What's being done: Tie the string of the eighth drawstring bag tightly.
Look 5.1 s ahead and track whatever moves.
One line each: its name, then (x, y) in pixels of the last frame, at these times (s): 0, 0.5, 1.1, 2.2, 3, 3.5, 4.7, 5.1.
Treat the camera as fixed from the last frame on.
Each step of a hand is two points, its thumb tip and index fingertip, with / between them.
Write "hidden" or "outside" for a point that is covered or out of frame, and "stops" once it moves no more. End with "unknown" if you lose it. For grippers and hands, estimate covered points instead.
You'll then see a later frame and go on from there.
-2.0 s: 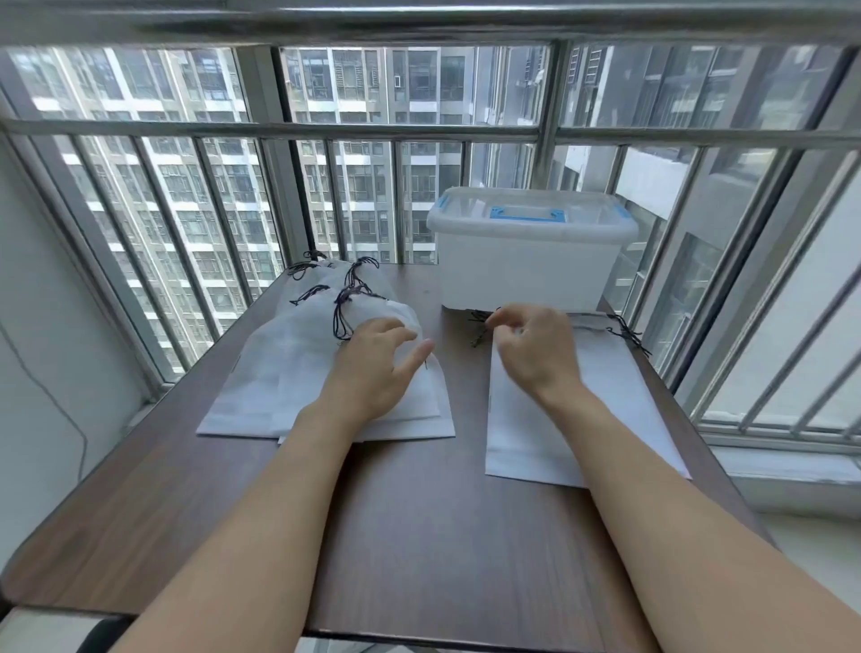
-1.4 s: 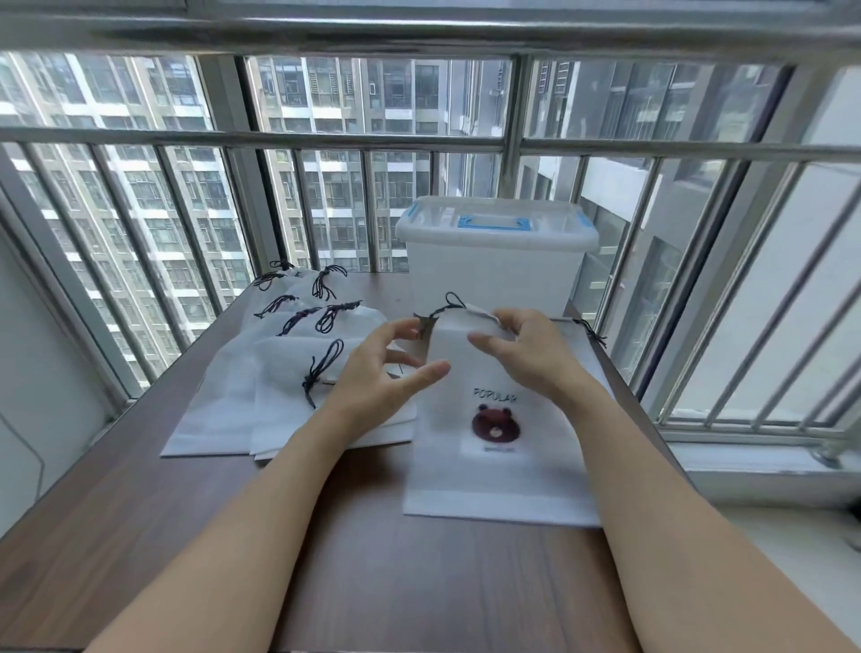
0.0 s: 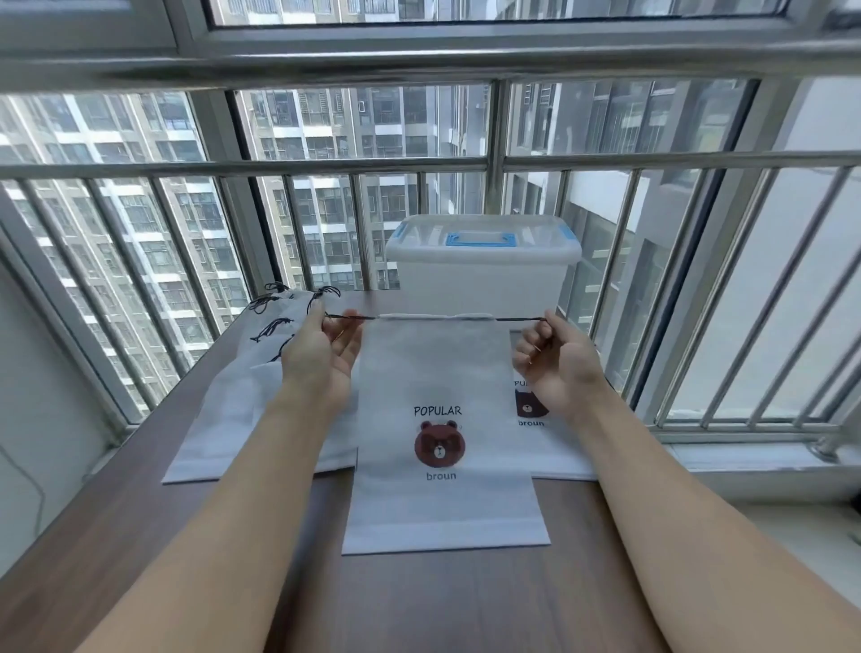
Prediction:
white drawstring bag with bear print: (440, 434) (429, 444) (437, 440) (443, 444) (444, 444) (447, 442) (437, 452) (437, 452)
left hand: (321, 300)/(331, 324) (337, 320)/(350, 345) (257, 343)/(248, 357) (428, 355)/(418, 318) (422, 345)/(452, 359) (428, 348)/(460, 360) (382, 321)/(426, 319) (411, 331)/(456, 345)
right hand: (542, 314)/(552, 339) (508, 310)/(518, 343) (581, 312)/(597, 343) (471, 337)/(458, 326) (449, 367)/(447, 370) (465, 343)/(464, 352) (464, 327)/(440, 383) (461, 340)/(459, 355)

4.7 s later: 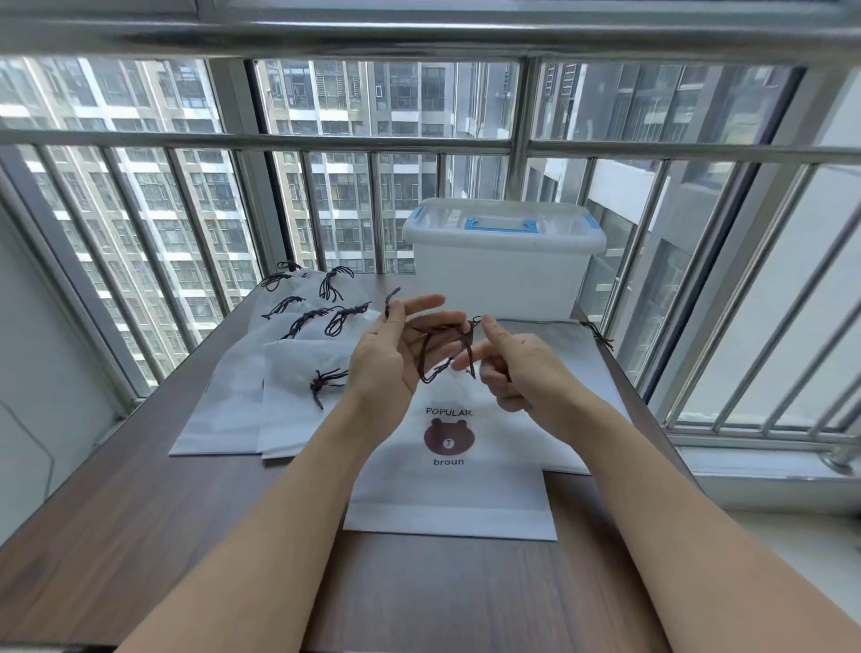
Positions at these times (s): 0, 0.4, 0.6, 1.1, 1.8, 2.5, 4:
white drawstring bag with bear print: (449, 439) (449, 438) (456, 433) (455, 436) (448, 444) (471, 479) (463, 492)
left hand: (397, 301)/(443, 302) (427, 313)/(473, 330) (371, 301)/(410, 303) (323, 307)/(340, 321) (442, 360)/(403, 372) (454, 341)/(465, 366) (451, 356)/(467, 370)
right hand: (482, 312)/(454, 369) (478, 325)/(476, 340) (521, 313)/(527, 320) (548, 323)/(565, 337) (462, 382)/(482, 374) (467, 360)/(496, 392) (460, 364)/(452, 353)

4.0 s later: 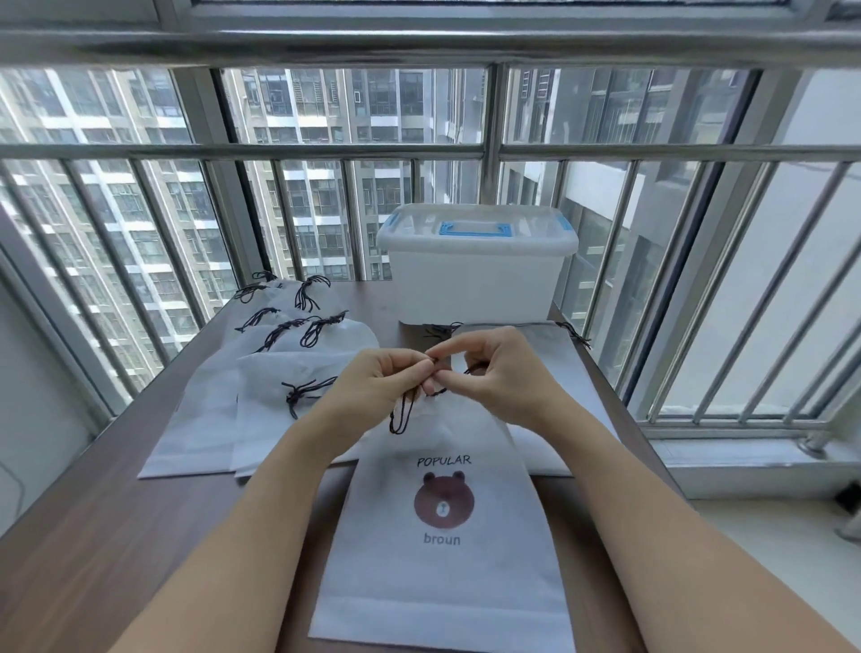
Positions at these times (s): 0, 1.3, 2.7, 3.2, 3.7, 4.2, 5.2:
white drawstring bag with bear print: (444, 501) (453, 509) (469, 511) (459, 504) (459, 499) (453, 501) (458, 488)
left hand: (428, 364)/(444, 377) (440, 375)/(449, 387) (449, 388)/(449, 399) (419, 359)/(437, 376) (409, 352)/(443, 373) (436, 364)/(444, 377) (431, 365)/(436, 361)
right hand: (437, 372)/(428, 361) (452, 358)/(449, 376) (431, 351)/(438, 372) (439, 367)/(441, 375) (442, 373)/(445, 379) (444, 378)/(439, 379) (448, 375)/(457, 370)

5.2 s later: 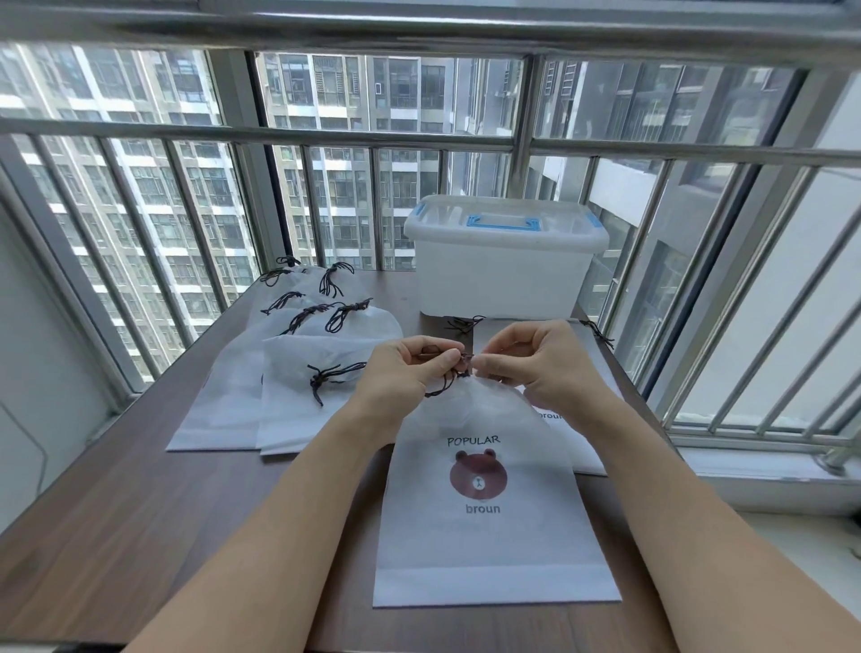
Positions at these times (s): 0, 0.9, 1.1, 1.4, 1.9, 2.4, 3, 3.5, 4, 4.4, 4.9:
white drawstring bag with bear print: (479, 478) (481, 481) (476, 485) (459, 482) (471, 481) (469, 483) (467, 480) (472, 480) (469, 481) (448, 489) (489, 499)
left hand: (456, 355)/(461, 350) (461, 358)/(462, 348) (464, 363)/(458, 352) (462, 364)/(458, 352) (456, 355)/(457, 345) (457, 358)/(460, 344) (455, 357)/(454, 348) (456, 359)/(457, 347) (457, 364)/(455, 352) (464, 369)/(463, 354) (469, 382)/(469, 365)
right hand: (474, 365)/(483, 361) (457, 379)/(471, 376) (452, 376)/(469, 367) (458, 377)/(449, 376) (477, 352)/(471, 355) (488, 332)/(473, 348) (463, 365)/(452, 368) (455, 373)/(462, 351) (454, 374)/(464, 371) (465, 378)/(465, 379) (485, 376)/(485, 392)

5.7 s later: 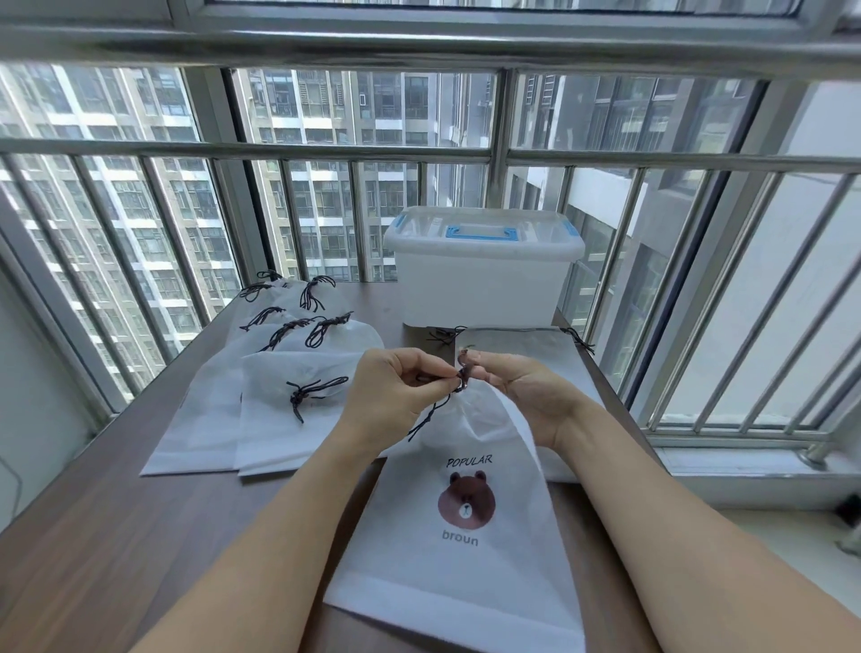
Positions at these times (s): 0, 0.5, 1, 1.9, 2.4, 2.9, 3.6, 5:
white drawstring bag with bear print: (465, 502) (435, 507) (442, 504) (407, 476) (408, 476) (404, 466) (408, 464) (394, 475)
left hand: (453, 387)/(455, 376) (454, 387)/(443, 363) (439, 394)/(429, 373) (434, 368)/(441, 357) (445, 355)/(449, 351) (441, 382)/(441, 372) (446, 369)/(450, 389) (446, 366)/(448, 359)
right hand: (462, 355)/(455, 367) (445, 384)/(448, 386) (441, 384)/(440, 393) (455, 358)/(451, 370) (447, 357)/(443, 367) (449, 368)/(447, 379) (441, 366)/(442, 377) (442, 365)/(437, 378)

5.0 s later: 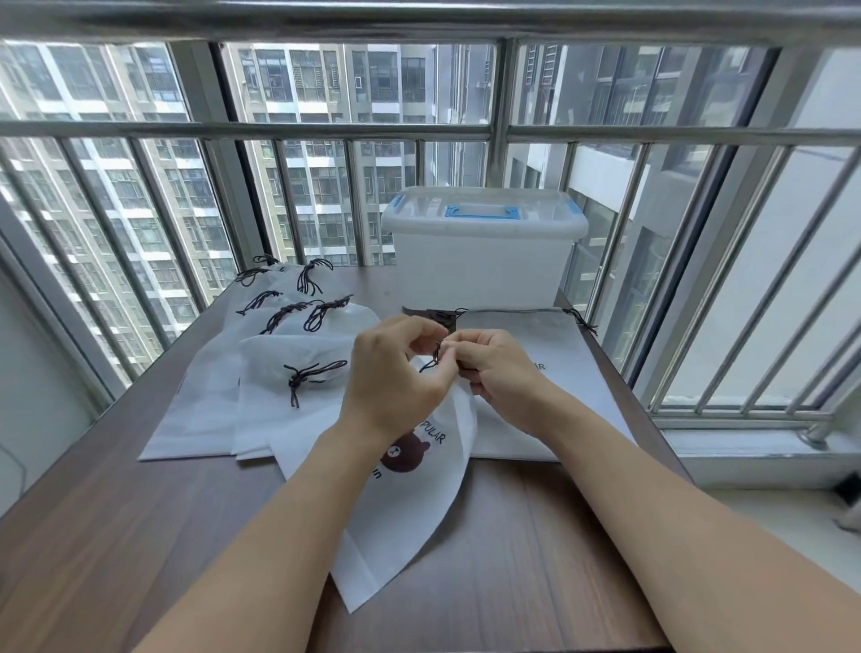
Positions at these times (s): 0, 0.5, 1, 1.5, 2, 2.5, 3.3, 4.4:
white drawstring bag with bear print: (396, 458) (399, 439) (403, 448) (400, 437) (402, 432) (394, 435) (401, 444) (389, 428)
left hand: (447, 347)/(449, 340) (450, 359)/(458, 339) (438, 351)/(449, 352) (429, 342)/(443, 348) (434, 343)/(445, 342) (428, 343)/(422, 323) (426, 339)/(423, 331) (403, 325)/(420, 337)
right hand: (443, 347)/(438, 360) (454, 342)/(452, 353) (455, 343)/(457, 354) (448, 340)/(438, 327) (448, 337)/(442, 332) (448, 340)/(441, 338) (447, 333)/(440, 344) (452, 338)/(449, 345)

